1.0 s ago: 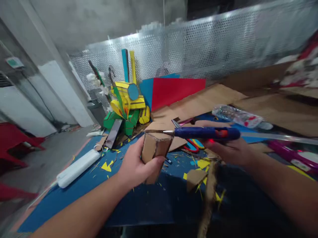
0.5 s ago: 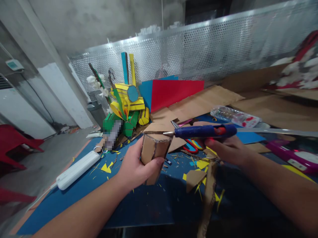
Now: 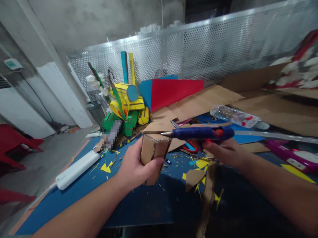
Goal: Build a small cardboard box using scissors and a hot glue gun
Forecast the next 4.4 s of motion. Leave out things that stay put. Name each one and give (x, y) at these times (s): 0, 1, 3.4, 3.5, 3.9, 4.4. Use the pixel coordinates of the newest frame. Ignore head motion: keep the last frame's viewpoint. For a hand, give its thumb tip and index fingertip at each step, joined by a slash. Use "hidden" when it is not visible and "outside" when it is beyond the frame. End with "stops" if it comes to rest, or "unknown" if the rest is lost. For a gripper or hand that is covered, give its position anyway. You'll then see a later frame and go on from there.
blue hot glue gun: (202, 134) (205, 131) (201, 140) (201, 139) (201, 136) hidden
right hand: (200, 144)/(188, 138) (203, 143)/(189, 136) (192, 152)/(188, 143) (191, 149)/(190, 144) (193, 147)/(196, 147) unknown

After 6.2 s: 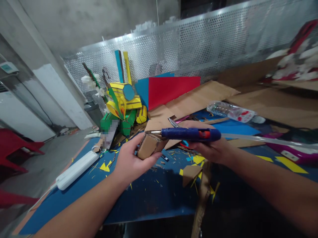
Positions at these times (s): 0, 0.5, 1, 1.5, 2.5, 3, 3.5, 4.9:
small brown cardboard box: (151, 146) (149, 146) (146, 147) (144, 140) (152, 146) (152, 146) (152, 146) (150, 166)
blue hot glue gun: (194, 132) (195, 130) (200, 125) (201, 122) (198, 129) (196, 133) (193, 132) (185, 132)
left hand: (159, 153)/(154, 140) (156, 152)/(152, 138) (152, 151)/(148, 138) (153, 151)/(146, 137) (161, 154)/(155, 136) (161, 153)/(155, 137) (160, 153)/(155, 137) (145, 138)/(162, 140)

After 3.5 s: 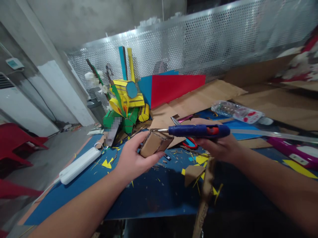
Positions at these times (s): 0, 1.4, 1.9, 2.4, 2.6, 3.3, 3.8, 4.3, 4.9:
small brown cardboard box: (155, 144) (152, 165) (153, 159) (149, 151) (148, 148) (148, 146) (149, 148) (149, 150) (153, 155)
blue hot glue gun: (198, 132) (190, 131) (195, 131) (200, 130) (201, 129) (201, 127) (199, 128) (203, 127) (205, 129)
left hand: (163, 151)/(158, 136) (149, 136)/(165, 139) (154, 141)/(160, 141) (157, 142)/(149, 126) (158, 142)/(146, 124) (160, 142)/(145, 123) (160, 141)/(147, 125) (158, 140)/(151, 127) (157, 143)/(159, 135)
right hand: (189, 142)/(195, 138) (182, 140)/(185, 136) unknown

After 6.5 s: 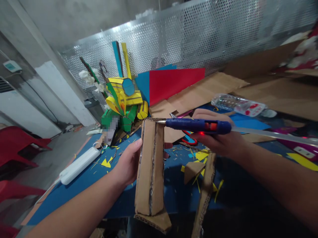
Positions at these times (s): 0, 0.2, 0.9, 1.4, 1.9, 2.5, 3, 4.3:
small brown cardboard box: (151, 169) (147, 170) (140, 167) (151, 170) (159, 165) (156, 169) (144, 170) (154, 162)
blue hot glue gun: (197, 126) (197, 126) (194, 126) (195, 128) (197, 129) (197, 129) (196, 128) (203, 131)
left hand: (144, 137)/(163, 139) (142, 136)/(163, 137) (136, 135)/(163, 134) (144, 137)/(164, 138) (154, 142)/(160, 136) (146, 141)/(163, 138) (134, 138)/(160, 133) (149, 145)/(159, 134)
right hand: (184, 136)/(195, 135) (183, 136)/(195, 135) (184, 136)/(193, 135) (183, 138)/(191, 134) (184, 140)/(191, 135) (184, 140)/(191, 134) (184, 139)/(191, 133) (189, 144)/(188, 136)

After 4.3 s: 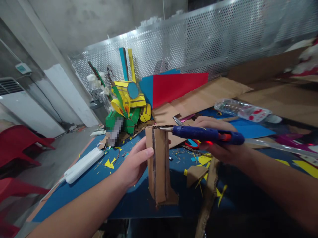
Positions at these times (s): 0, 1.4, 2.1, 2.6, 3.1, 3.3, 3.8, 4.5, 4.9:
small brown cardboard box: (158, 164) (155, 174) (144, 172) (141, 170) (139, 167) (141, 169) (141, 167) (135, 162) (132, 162)
blue hot glue gun: (207, 135) (198, 139) (194, 138) (194, 138) (195, 136) (191, 137) (194, 138) (193, 138) (191, 137)
left hand: (154, 147)/(163, 137) (146, 140)/(169, 144) (140, 137)/(167, 138) (140, 136)/(166, 139) (139, 135)/(165, 136) (138, 136)/(166, 136) (136, 137)/(165, 136) (132, 134)/(162, 133) (130, 133)/(156, 132)
right hand: (193, 147)/(192, 139) (183, 143)/(184, 136) (185, 141)/(180, 133) (187, 138)/(182, 133) (187, 137)/(182, 131) (186, 138)/(183, 134) (185, 140)/(188, 137) (186, 140)/(189, 138) (187, 140)/(187, 135)

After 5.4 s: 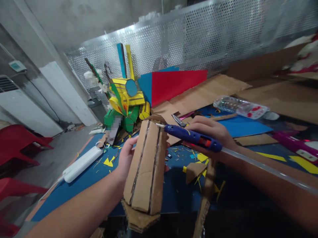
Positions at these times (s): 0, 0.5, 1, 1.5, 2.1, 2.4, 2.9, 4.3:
small brown cardboard box: (147, 169) (144, 168) (136, 162) (133, 161) (149, 159) (152, 156) (150, 164) (153, 165)
blue hot glue gun: (193, 138) (190, 137) (190, 138) (198, 133) (202, 124) (203, 122) (206, 132) (202, 136)
left hand: (139, 136)/(164, 137) (138, 136)/(165, 134) (135, 134)/(161, 131) (131, 134)/(156, 131) (136, 130)/(162, 137) (145, 134)/(158, 134) (145, 143)/(162, 141) (153, 153)/(168, 144)
right hand: (183, 140)/(182, 134) (184, 137)/(179, 131) (184, 137)/(179, 132) (184, 138)/(184, 132) (185, 130)/(189, 126) (187, 131)/(190, 125) (187, 142)/(189, 134) (187, 151)/(194, 148)

